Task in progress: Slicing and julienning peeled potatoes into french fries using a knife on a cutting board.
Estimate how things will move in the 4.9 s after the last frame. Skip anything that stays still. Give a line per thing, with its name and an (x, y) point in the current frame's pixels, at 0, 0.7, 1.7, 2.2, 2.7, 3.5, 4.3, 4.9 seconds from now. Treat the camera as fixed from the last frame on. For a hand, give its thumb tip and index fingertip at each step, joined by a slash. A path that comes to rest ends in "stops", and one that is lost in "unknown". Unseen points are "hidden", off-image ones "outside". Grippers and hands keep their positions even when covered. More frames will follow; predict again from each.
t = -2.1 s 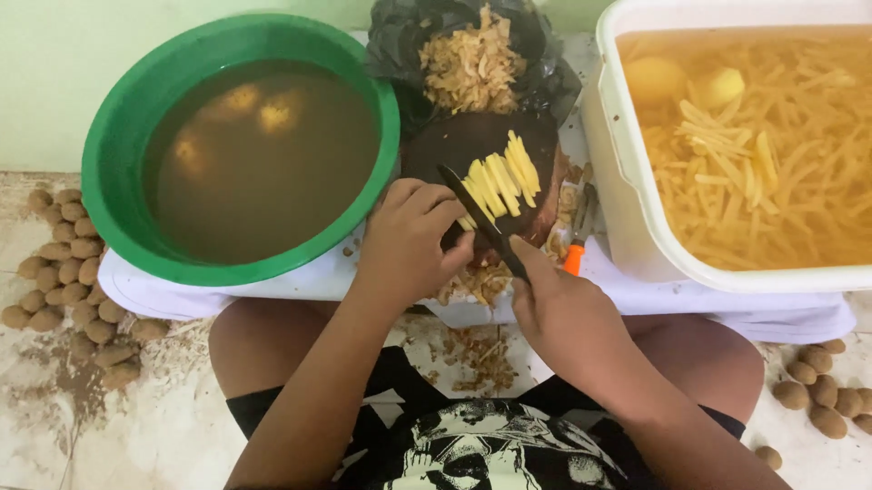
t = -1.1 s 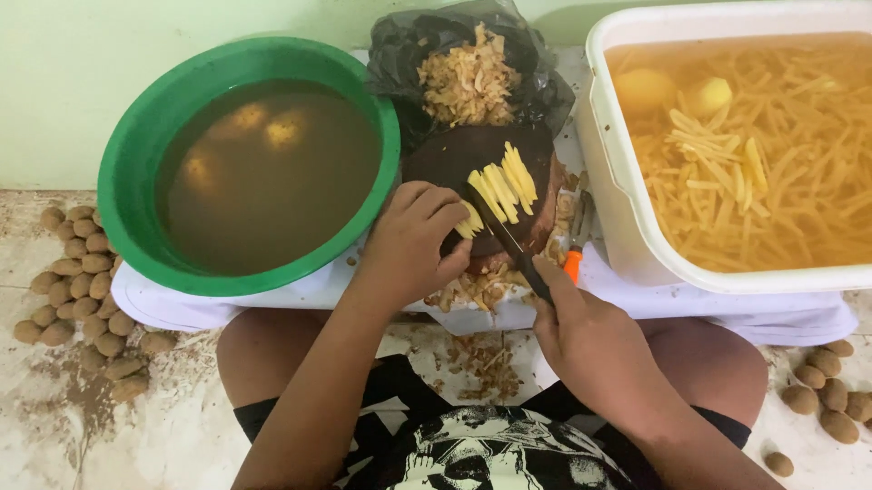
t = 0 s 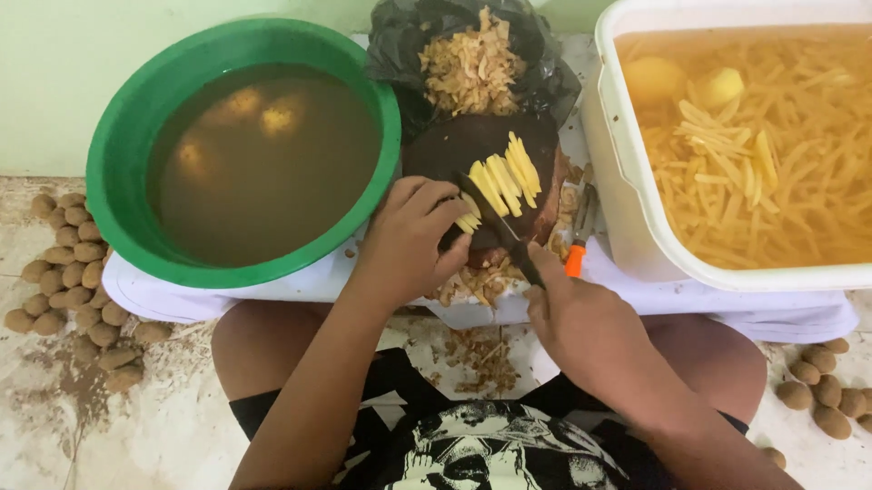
black-handled kitchen knife: (504, 233) (541, 220) (542, 230) (547, 221) (546, 227) (527, 223) (510, 221) (815, 151)
bunch of cut potato strips: (497, 184) (498, 193) (494, 186) (490, 194) (495, 192) (485, 179) (477, 176) (758, 63)
left hand: (461, 238)/(468, 211) (469, 239)/(460, 201) (474, 220)/(470, 186) (474, 227)/(487, 188) (469, 226)/(483, 175) (472, 219)/(494, 171) (480, 209)/(484, 151) (685, 148)/(756, 90)
right hand: (536, 301)/(543, 250) (574, 284)/(564, 233) (572, 282)/(561, 244) (576, 294)/(573, 237) (587, 270)/(571, 245) (557, 273)/(548, 232) (541, 275)/(532, 230) (849, 245)/(839, 182)

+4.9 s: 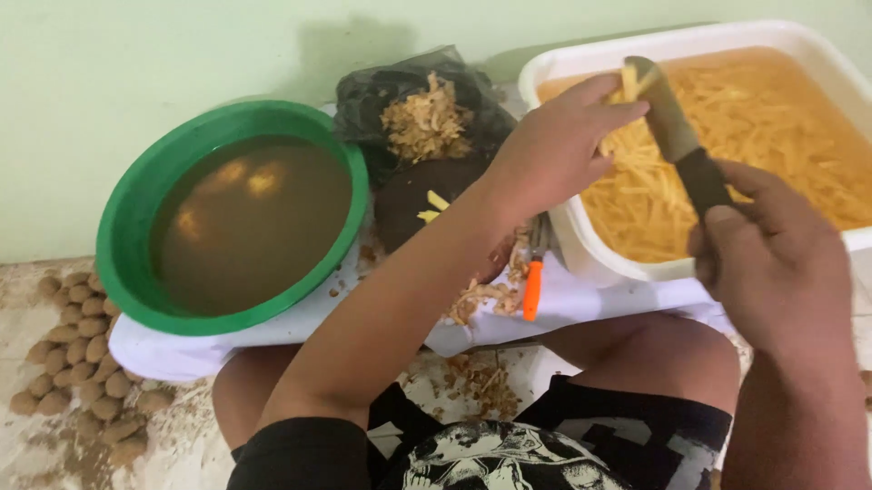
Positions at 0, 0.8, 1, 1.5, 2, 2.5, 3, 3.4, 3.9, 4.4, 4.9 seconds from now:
black-handled kitchen knife: (684, 151) (714, 181) (716, 181) (709, 182) (743, 166) (735, 108) (738, 110) (732, 114) (745, 115) stops
few leftover potato strips: (435, 207) (435, 207) (447, 228) (441, 227) (504, 126) (654, 113) hidden hidden hidden hidden hidden
left hand: (597, 162)/(638, 109) (471, 175)/(492, 168) (425, 232)/(451, 222) (427, 230)/(435, 223) (501, 146)/(498, 143) (606, 152)/(600, 135) (604, 155)/(621, 127) (582, 227)/(596, 218) (597, 144)/(631, 142) (415, 219)/(418, 204) (401, 226)/(417, 214)
right hand: (725, 223)/(711, 174) (754, 241)/(754, 200) (754, 242)/(755, 199) (751, 241)/(748, 199) (783, 225)/(780, 184) (756, 167)/(758, 127) (756, 169)/(760, 126) (754, 170)/(756, 130) (765, 172)/(769, 130) stops

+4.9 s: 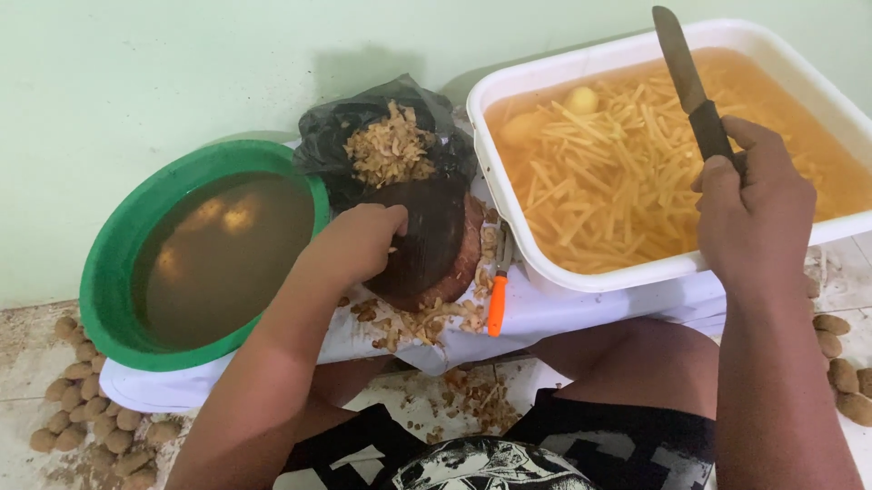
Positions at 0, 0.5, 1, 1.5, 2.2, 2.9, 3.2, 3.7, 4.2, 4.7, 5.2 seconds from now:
black-handled kitchen knife: (699, 108) (697, 105) (692, 107) (639, 137) (650, 132) (454, 262) (443, 262) (432, 247) (428, 261) (425, 253) (426, 263)
left hand: (379, 248)/(394, 235) (387, 245)/(398, 228) (386, 252)/(396, 232) (386, 256)/(396, 233) (385, 260)/(408, 245) (405, 267)/(408, 258) (408, 270)/(412, 261) (408, 269)/(411, 264) (397, 273)/(404, 259) stops
right hand: (725, 168)/(724, 124) (724, 166)/(722, 123) (719, 165)/(720, 124) (689, 190)/(679, 152) (694, 187)/(690, 150) (480, 302)/(467, 261) (471, 308)/(457, 264) (462, 293)/(448, 244) (460, 325)/(444, 258) (442, 320)/(442, 248) (456, 330)/(448, 259)

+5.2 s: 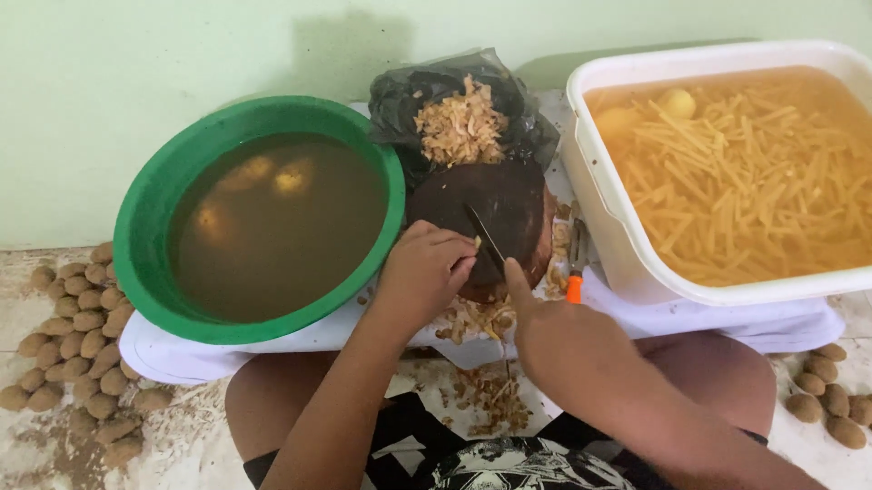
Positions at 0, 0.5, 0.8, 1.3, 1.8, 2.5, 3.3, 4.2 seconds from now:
black-handled kitchen knife: (500, 260) (492, 249) (488, 247) (496, 259) (489, 255) (488, 260) (512, 257) (502, 258)
small potato sliver: (477, 244) (476, 245) (474, 244) (475, 245) (482, 233) (482, 233) (477, 238) (483, 218)
left hand: (467, 263)/(472, 252) (467, 263)/(471, 256) (465, 262)/(471, 253) (465, 260)/(469, 253) (467, 257)/(471, 251) (467, 256)/(469, 255) (472, 258)/(468, 253) (479, 221)/(479, 219)
right hand: (528, 333)/(522, 259) (514, 322)/(511, 249) (516, 320)/(506, 247) (528, 333)/(522, 259) (521, 328)/(512, 259) (520, 332)/(510, 265) (538, 312)/(534, 264) (522, 303)/(519, 260)

